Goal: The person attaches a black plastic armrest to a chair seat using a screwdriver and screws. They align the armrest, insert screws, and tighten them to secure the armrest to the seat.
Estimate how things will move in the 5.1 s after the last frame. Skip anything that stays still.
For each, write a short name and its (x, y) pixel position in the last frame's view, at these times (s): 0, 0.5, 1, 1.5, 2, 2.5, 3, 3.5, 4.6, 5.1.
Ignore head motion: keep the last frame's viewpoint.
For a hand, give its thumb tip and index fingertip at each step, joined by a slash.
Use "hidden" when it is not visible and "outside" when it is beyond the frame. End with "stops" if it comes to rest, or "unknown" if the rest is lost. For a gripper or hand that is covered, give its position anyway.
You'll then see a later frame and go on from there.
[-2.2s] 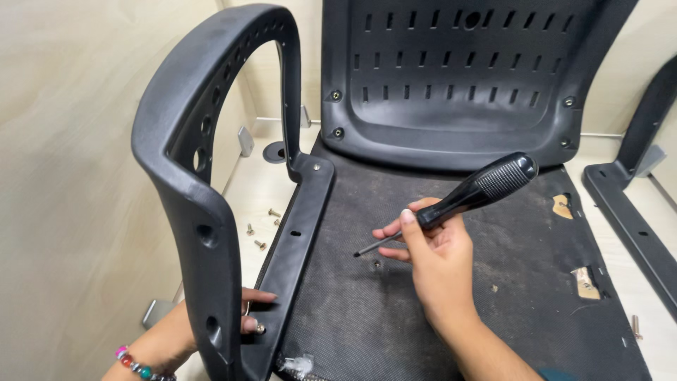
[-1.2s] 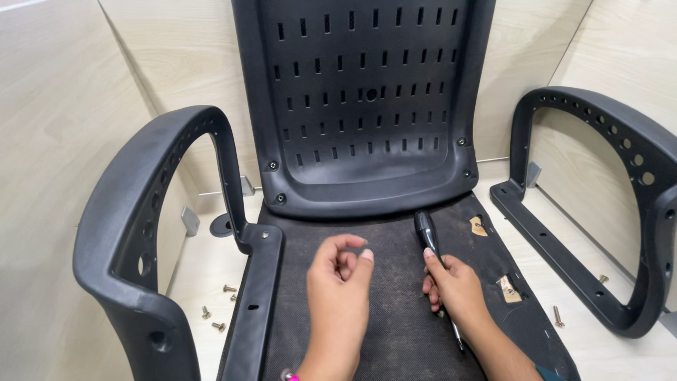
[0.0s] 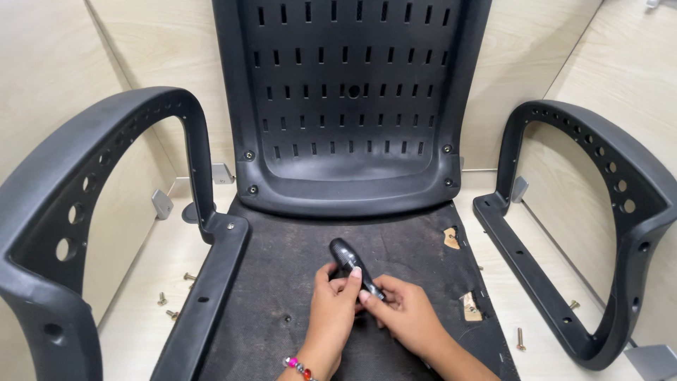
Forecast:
black-handled screwdriver: (365, 282) (374, 286) (398, 293) (401, 292) (400, 286) (410, 245) (450, 266) (446, 251) stops
black plastic armrest: (577, 222) (577, 222) (592, 226) (599, 220) (620, 249) (596, 265) (583, 266) (579, 259) (578, 258) (559, 256)
left hand: (357, 268)/(338, 267) (367, 242)/(370, 244) (409, 254)/(397, 248) (410, 251)/(400, 247) (407, 244)/(395, 242) (423, 255)/(428, 219) (502, 295)/(461, 258) (488, 274)/(457, 245) stops
right hand: (363, 296)/(363, 301) (544, 248)/(582, 219) (620, 246)/(638, 239) (599, 250)/(629, 248) (627, 300)/(652, 293) (585, 305)/(616, 293) (564, 317)/(605, 298) (563, 340)/(616, 293) (614, 348)/(593, 326) (476, 210)/(481, 208)

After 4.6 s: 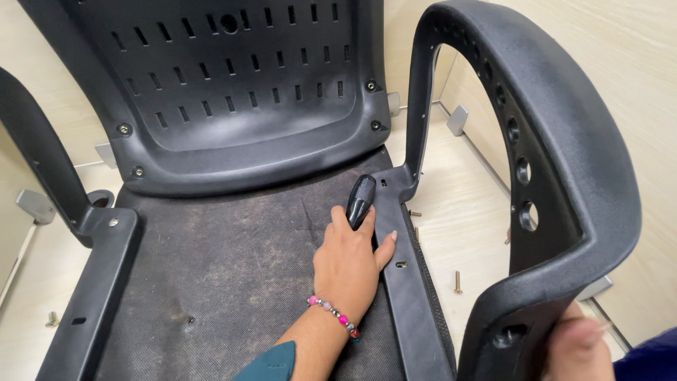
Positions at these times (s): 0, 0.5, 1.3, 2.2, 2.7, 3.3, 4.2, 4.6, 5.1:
black plastic armrest: (508, 201) (501, 196) (484, 196) (473, 199) (440, 186) (427, 183) (410, 188) stops
left hand: (395, 236)/(369, 210) (394, 238)/(369, 212) (395, 239)/(369, 211) (382, 232)/(366, 218) (387, 234)/(366, 219) (376, 233)/(362, 221) (397, 234)/(356, 213) stops
right hand: (513, 315)/(506, 283) (397, 162)/(411, 157) (407, 160)/(410, 144) (407, 163)/(408, 149) (416, 166)/(420, 158) (421, 158)/(422, 155) (402, 154)/(416, 127) (403, 160)/(405, 154) (404, 160)/(406, 148)

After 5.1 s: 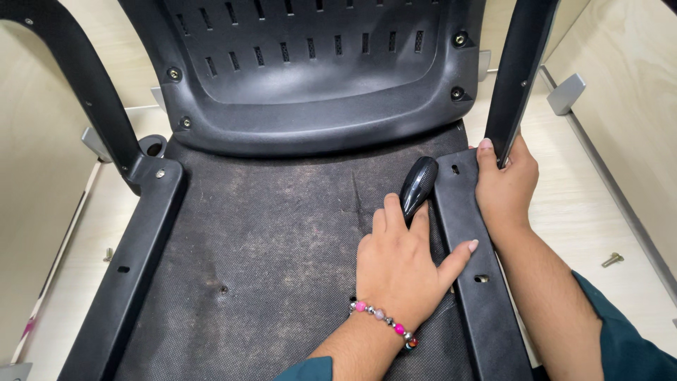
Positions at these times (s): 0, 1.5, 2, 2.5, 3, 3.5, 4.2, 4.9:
black plastic armrest: (487, 175) (489, 180) (486, 175) (487, 184) (485, 189) (484, 188) (479, 184) (478, 182)
metal screw: hidden hidden hidden hidden hidden hidden (511, 232) (459, 170)
left hand: (474, 247)/(420, 206) (475, 248)/(419, 201) (476, 246)/(419, 198) (474, 244)/(445, 174) (470, 247)/(444, 190) stops
right hand: (485, 143)/(489, 128) (490, 143)/(495, 131) (487, 144)/(498, 122) (486, 145)/(500, 126) (532, 203)/(530, 188) (479, 251)/(481, 234) (505, 234)/(507, 218) (469, 159)/(472, 157)

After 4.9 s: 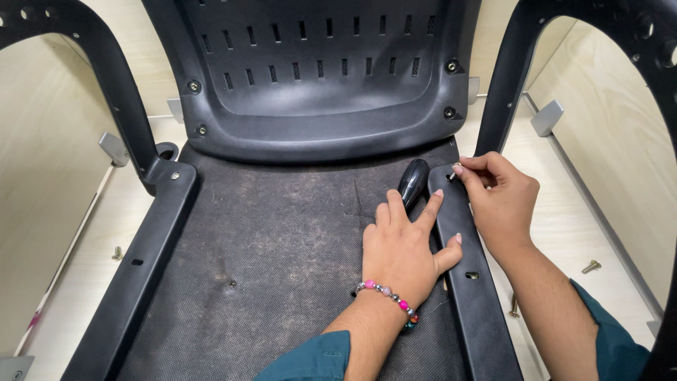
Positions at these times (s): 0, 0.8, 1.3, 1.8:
black plastic armrest: (469, 185) (469, 181) (478, 179) (491, 159)
left hand: (459, 242)/(435, 193) (457, 241)/(435, 190) (467, 234)/(422, 205) (438, 218)/(409, 197)
right hand: (460, 166)/(463, 164) (457, 174)/(490, 158) (467, 172)/(461, 180) (487, 151)/(480, 152)

